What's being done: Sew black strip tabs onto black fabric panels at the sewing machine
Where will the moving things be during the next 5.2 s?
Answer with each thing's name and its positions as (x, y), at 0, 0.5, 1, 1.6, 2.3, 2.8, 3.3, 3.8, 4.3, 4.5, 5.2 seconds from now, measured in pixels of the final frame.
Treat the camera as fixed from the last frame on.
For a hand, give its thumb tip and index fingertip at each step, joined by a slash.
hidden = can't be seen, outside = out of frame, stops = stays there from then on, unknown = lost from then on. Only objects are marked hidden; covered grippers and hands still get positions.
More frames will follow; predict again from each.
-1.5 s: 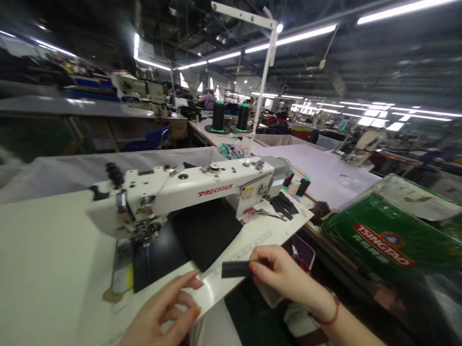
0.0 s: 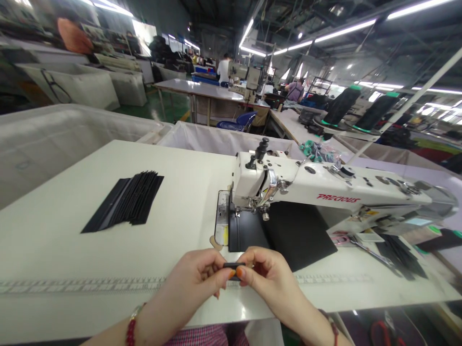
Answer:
black fabric panel: (283, 231) (291, 223) (286, 227) (289, 227) (286, 225) (285, 225) (284, 225) stops
small black tab: (233, 268) (248, 232) (242, 226) (240, 228) (238, 219) (237, 219) (238, 220) (238, 220) (239, 219) (239, 219) hidden
left hand: (233, 272)/(227, 284) (236, 249)/(238, 235) (228, 223)/(232, 221) (229, 245)/(239, 239) (232, 218)/(233, 224) (232, 216)/(232, 225) (232, 232)/(238, 224) (233, 247)/(237, 231) (239, 248)/(238, 231) (238, 249)/(237, 230) (239, 244)/(238, 227)
right hand: (235, 272)/(237, 273) (253, 229)/(254, 233) (246, 226)/(247, 230) (246, 233)/(242, 233) (246, 225)/(244, 227) (247, 223)/(243, 221) (246, 222)/(243, 223) (246, 220)/(244, 222) (246, 219)/(242, 215) (247, 217)/(242, 215) (250, 219)/(242, 219)

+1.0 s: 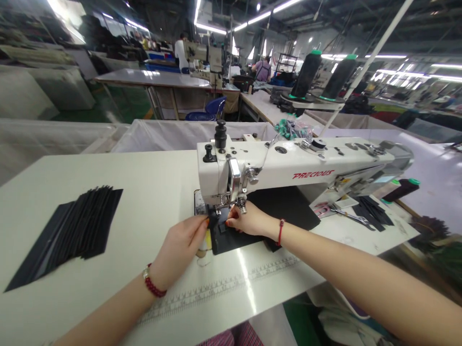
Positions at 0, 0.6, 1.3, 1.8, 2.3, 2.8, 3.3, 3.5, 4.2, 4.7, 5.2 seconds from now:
long black strip: (215, 235) (215, 224) (216, 237) (215, 237) (216, 238) (219, 234) (220, 234) (220, 235) (220, 231) (220, 229) (217, 226)
left hand: (206, 225)/(211, 221) (212, 248)/(223, 237) (210, 219)/(213, 224) (209, 217)/(212, 226) (212, 234)/(219, 222) (219, 248)/(220, 229) (224, 248)/(221, 229) (224, 249)/(220, 229) (224, 243)/(221, 225) (222, 235)/(220, 218) (212, 246)/(217, 229)
right hand: (229, 222)/(231, 225) (230, 229)/(227, 230) (229, 221)/(228, 223) (230, 218)/(226, 217) (229, 218)/(226, 218) (228, 215)/(227, 217) (229, 214)/(224, 211) (228, 212)/(224, 211) (232, 214)/(225, 215) (232, 211)/(226, 216) (232, 223)/(229, 209)

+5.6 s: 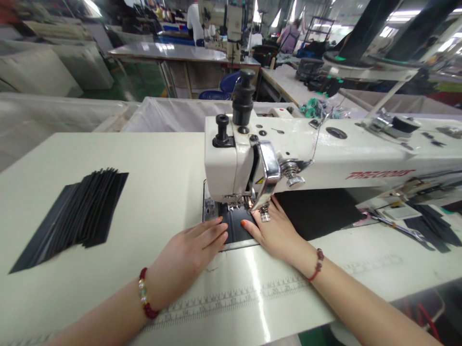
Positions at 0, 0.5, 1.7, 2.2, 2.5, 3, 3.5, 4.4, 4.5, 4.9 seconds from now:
black fabric panel: (297, 211) (298, 213) (309, 198) (299, 197) (293, 196) (283, 195) (314, 255) (290, 236) (285, 229) (281, 226)
long black strip: (228, 225) (228, 226) hidden hidden hidden hidden (266, 260) (216, 159) stops
long black strip: (42, 229) (42, 229) (42, 229) (42, 229) (42, 229) (42, 229) (42, 229) (42, 229) (42, 229) (31, 228)
left hand: (216, 245)/(228, 235) (216, 245)/(227, 235) (213, 219)/(222, 214) (215, 211)/(217, 213) (215, 208)/(216, 215) (217, 209)/(221, 208) (274, 286)/(286, 275) (280, 316)/(267, 277) outside/(230, 288) (45, 258)/(46, 235)

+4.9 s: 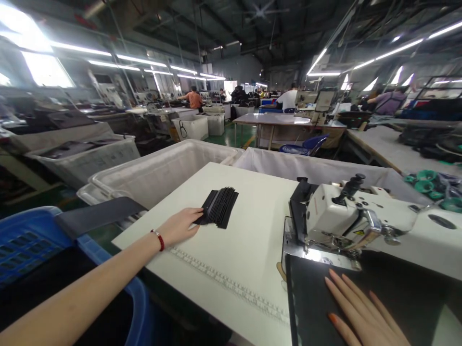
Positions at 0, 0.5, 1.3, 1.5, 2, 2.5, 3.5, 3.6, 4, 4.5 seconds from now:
black fabric panel: (368, 293) (371, 300) (384, 335) (383, 333) (388, 338) (384, 333) (382, 320) (382, 319) (373, 318) (360, 317)
long black strip: (206, 208) (206, 200) (264, 294) (263, 294) (242, 310) (308, 322) (310, 308) (310, 306) (308, 297) (308, 296)
left hand: (202, 225)/(205, 214) (200, 212)/(200, 207) (263, 312)/(268, 275) (262, 307)/(269, 278) (225, 306)/(257, 297) (301, 305)/(313, 298) (301, 299)/(312, 290) (300, 297)/(312, 289) (292, 284)/(312, 277) (292, 275)/(309, 270)
right hand: (333, 319)/(327, 281) (311, 303)/(307, 270) (327, 333)/(316, 287) (326, 334)/(316, 288) (326, 332)/(316, 288) (326, 329)/(316, 285) (331, 332)/(314, 281) (331, 332)/(313, 281) (324, 315)/(313, 269) (321, 301)/(311, 261)

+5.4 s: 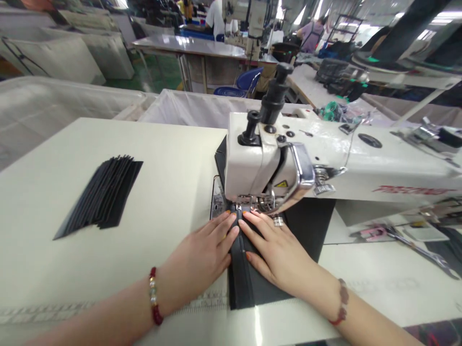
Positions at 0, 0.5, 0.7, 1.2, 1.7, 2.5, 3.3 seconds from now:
black fabric panel: (285, 240) (285, 239) (287, 237) (288, 235) (287, 233) (287, 228) (280, 233)
long black strip: (238, 258) (236, 256) (236, 255) (237, 255) (237, 252) (237, 238) (236, 233)
left hand: (228, 251)/(238, 230) (231, 310)/(238, 281) (231, 305)/(237, 281) (229, 305)/(238, 283) (232, 304)/(240, 283) (230, 275)/(235, 257) (226, 259)/(233, 242)
right hand: (251, 251)/(241, 222) (260, 290)/(243, 259) (260, 289)/(243, 260) (261, 291)/(249, 253) (262, 290)/(254, 246) (253, 264)/(251, 225) (252, 248)/(253, 222)

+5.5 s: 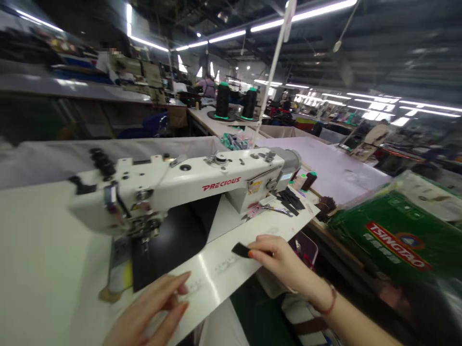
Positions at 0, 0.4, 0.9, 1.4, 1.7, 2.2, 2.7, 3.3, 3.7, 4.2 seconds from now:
black fabric panel: (173, 240) (173, 240) (173, 240) (173, 240) (173, 240) (176, 244) (167, 254) (174, 241) (176, 234) (173, 238)
long black strip: (139, 264) (139, 264) (139, 264) (139, 264) (139, 264) (142, 266) (134, 273) (143, 267) (141, 269) (135, 272)
small black tab: (242, 250) (124, 343) outside (125, 336) (127, 325) (156, 250) (142, 251) (148, 252) (144, 249) (140, 245)
left hand: (182, 309)/(192, 280) outside outside outside (116, 332)/outside (144, 281)/(146, 256) (121, 263)/(133, 252) (120, 283)/(145, 265) (127, 277)/(143, 260) (120, 253)/(128, 253)
right hand: (252, 249)/(252, 258) outside outside/(128, 325) (125, 341)/outside (125, 331)/(132, 329) (163, 242)/(166, 245) (154, 246)/(157, 247) (155, 252)/(152, 250) (153, 252)/(153, 254) (153, 244)/(156, 247)

